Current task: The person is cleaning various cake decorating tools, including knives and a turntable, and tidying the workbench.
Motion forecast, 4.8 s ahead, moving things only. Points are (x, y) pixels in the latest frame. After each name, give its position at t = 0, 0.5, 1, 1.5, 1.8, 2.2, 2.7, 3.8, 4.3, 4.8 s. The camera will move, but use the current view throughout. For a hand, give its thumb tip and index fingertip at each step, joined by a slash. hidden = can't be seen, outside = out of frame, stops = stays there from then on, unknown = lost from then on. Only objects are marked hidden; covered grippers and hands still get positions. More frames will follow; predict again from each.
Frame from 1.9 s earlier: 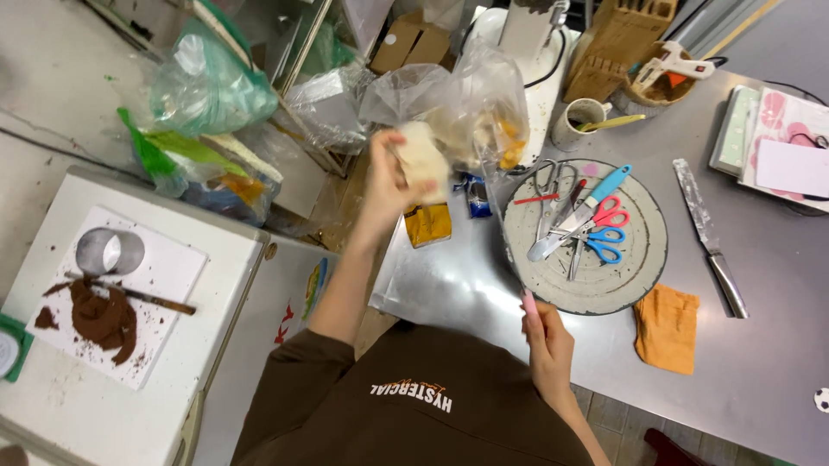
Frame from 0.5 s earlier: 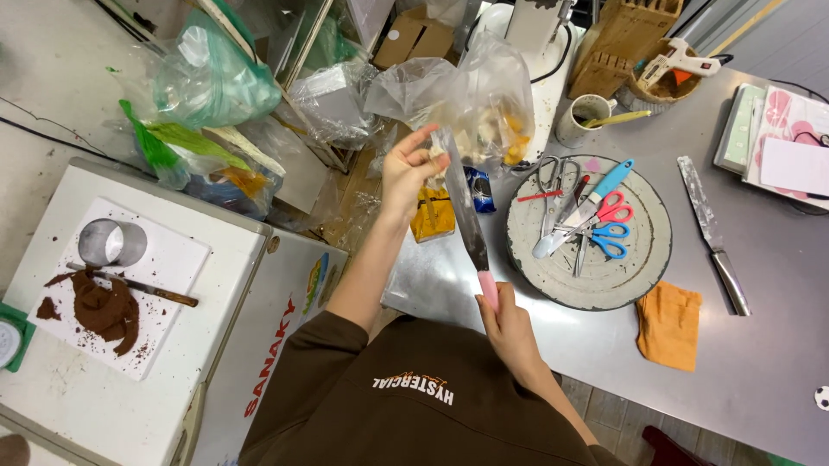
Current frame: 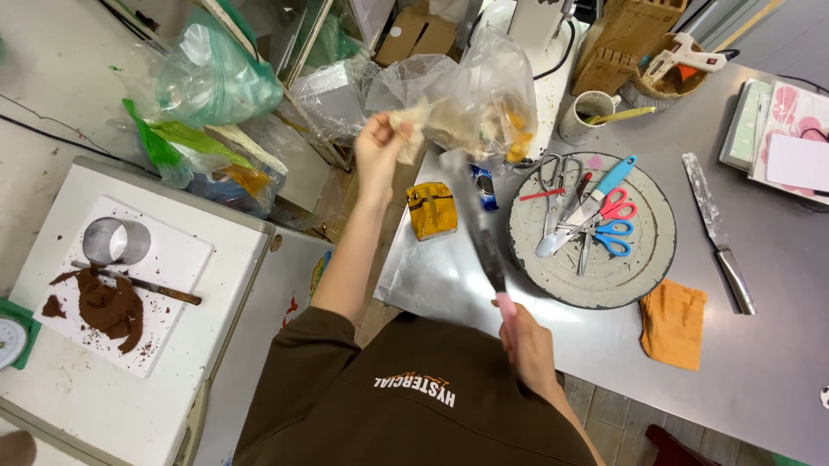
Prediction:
long pink-handled icing spatula: (487, 246) (501, 198) (498, 198) (489, 195) (482, 200) (478, 212) (477, 236) (544, 258) (627, 297) (707, 299)
crumpled beige paper tissue: (412, 127) (476, 201) (490, 229) (476, 224) (467, 210) (457, 193) (441, 180) hidden hidden hidden
left hand: (409, 122)/(405, 113) (479, 190)/(479, 192) (490, 220)/(488, 213) (476, 216)/(479, 215) (467, 202)/(467, 199) (458, 185)/(458, 181) (445, 172)/(444, 167) (446, 63)/(450, 54) (449, 112)/(451, 92) (465, 276)/(469, 265)
right hand: (519, 313)/(496, 305) (494, 269)/(510, 258) (491, 262)/(506, 256) (484, 265)/(499, 257) (483, 268)/(498, 258) (485, 278)/(497, 269) (495, 300)/(503, 295) (553, 320)/(569, 315) (595, 331)/(608, 336) (659, 326)/(666, 333)

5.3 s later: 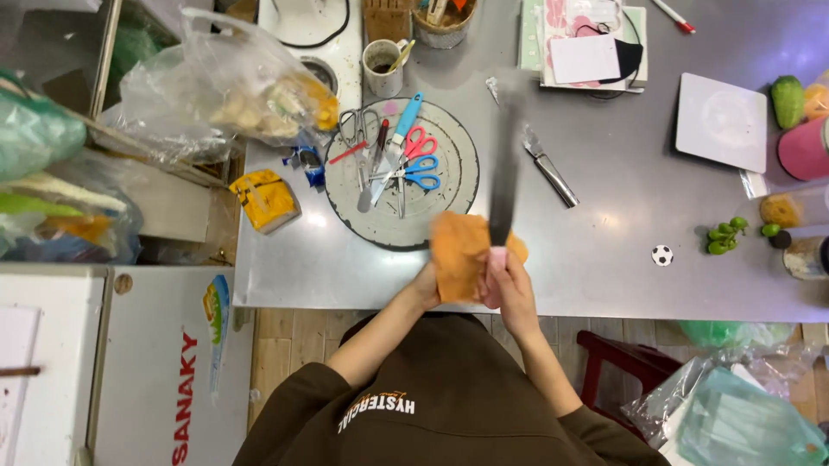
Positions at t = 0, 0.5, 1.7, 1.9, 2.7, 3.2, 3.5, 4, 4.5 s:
long pink-handled icing spatula: (503, 201) (366, 243) (313, 300) (315, 308) (336, 264) (344, 269) (324, 295) (348, 262) (346, 283)
orange cloth: (464, 255) (392, 257) (283, 253) (244, 253) (340, 240) (333, 251) (301, 235) (357, 258) (316, 232)
left hand: (448, 242)/(482, 259) (409, 262)/(395, 245) (282, 244)/(253, 237) (241, 241)/(224, 231) (345, 244)/(321, 226) (335, 267)/(313, 241) (300, 238)/(272, 220) (356, 273)/(335, 238) (312, 231)/(287, 213)
right hand: (496, 265)/(489, 268) (411, 284)/(412, 293) (386, 315)/(399, 324) (392, 323)/(406, 332) (401, 286)/(405, 305) (404, 299)/(403, 317) (393, 308)/(401, 323) (412, 298)/(409, 314) (414, 318)/(411, 336)

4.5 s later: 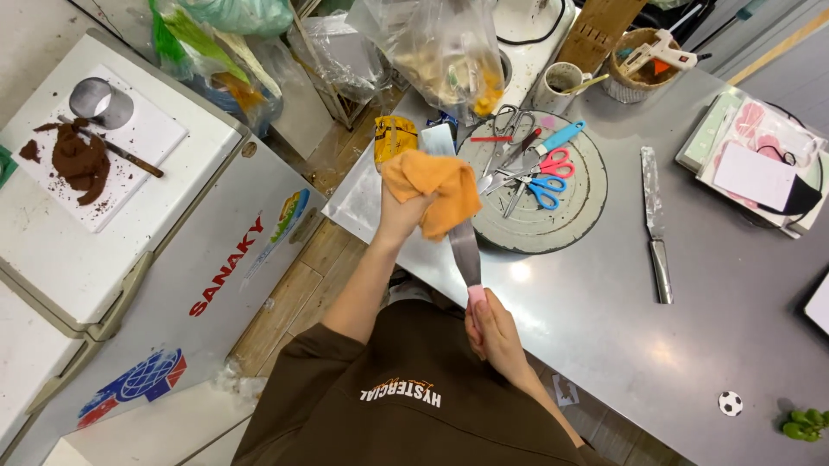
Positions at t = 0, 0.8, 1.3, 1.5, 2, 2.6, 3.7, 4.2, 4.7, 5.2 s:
long pink-handled icing spatula: (461, 233) (554, 227) (618, 348) (676, 348) (604, 230) (585, 168) stops
orange cloth: (434, 189) (512, 266) (563, 226) (599, 293) (591, 288) stops
bunch of pink and blue scissors with tweezers: (544, 179) (544, 179) (544, 179) (544, 179) (544, 179) (544, 179) (529, 178) (600, 139) (596, 146) (603, 131)
bunch of blue-handled spatula and metal tools: (525, 149) (525, 149) (525, 149) (525, 149) (525, 149) (525, 149) (529, 137) (539, 133) (544, 136) (524, 139)
round worn cake turntable: (532, 183) (532, 183) (532, 183) (532, 183) (532, 183) (532, 183) (531, 173) (532, 171) (530, 170) (517, 174)
left hand: (436, 185)/(426, 159) (514, 266)/(515, 236) (568, 222)/(570, 207) (593, 298)/(612, 278) (508, 185)/(513, 169) (514, 185)/(490, 126) (501, 172)/(505, 121) (507, 165)/(498, 121) (508, 166)/(504, 131) (508, 162)/(512, 143)
right hand: (481, 303)/(466, 317) (537, 293)/(518, 305) (611, 404)/(591, 408) (647, 392)/(625, 394) (568, 279)/(581, 279) (539, 205)/(552, 168) (527, 180)/(520, 172) (589, 140)/(586, 131) (591, 149)/(602, 128) (529, 158)/(523, 132)

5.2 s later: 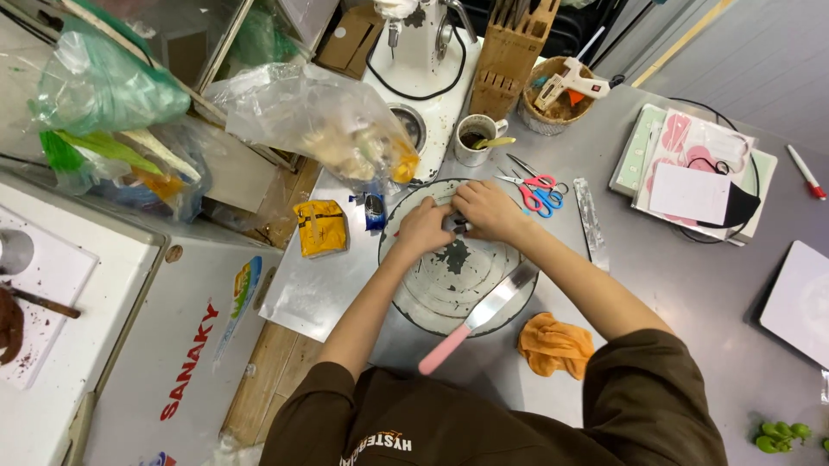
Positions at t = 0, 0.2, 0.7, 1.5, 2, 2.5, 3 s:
long pink-handled icing spatula: (481, 315) (481, 315) (481, 315) (481, 315) (454, 340) (360, 331) (531, 353)
orange cloth: (554, 346) (554, 346) (554, 346) (554, 346) (554, 346) (554, 346) (576, 341)
bunch of blue-handled spatula and metal tools: (457, 223) (457, 221) (539, 169) (544, 184) stops
thin red stick: hidden hidden hidden (476, 225) (553, 188) hidden hidden
left hand: (450, 235)/(451, 211) (447, 230)/(442, 207) (409, 241)/(394, 210) (436, 202)/(455, 179) (421, 360)/(416, 324) (363, 355)/(358, 335) (519, 376)/(513, 368)
right hand: (469, 233)/(458, 207) (470, 235)/(464, 213) (544, 191)/(553, 180) (492, 228)/(486, 223) (551, 182)/(559, 172) (584, 338)/(583, 334) (560, 345)/(557, 329)

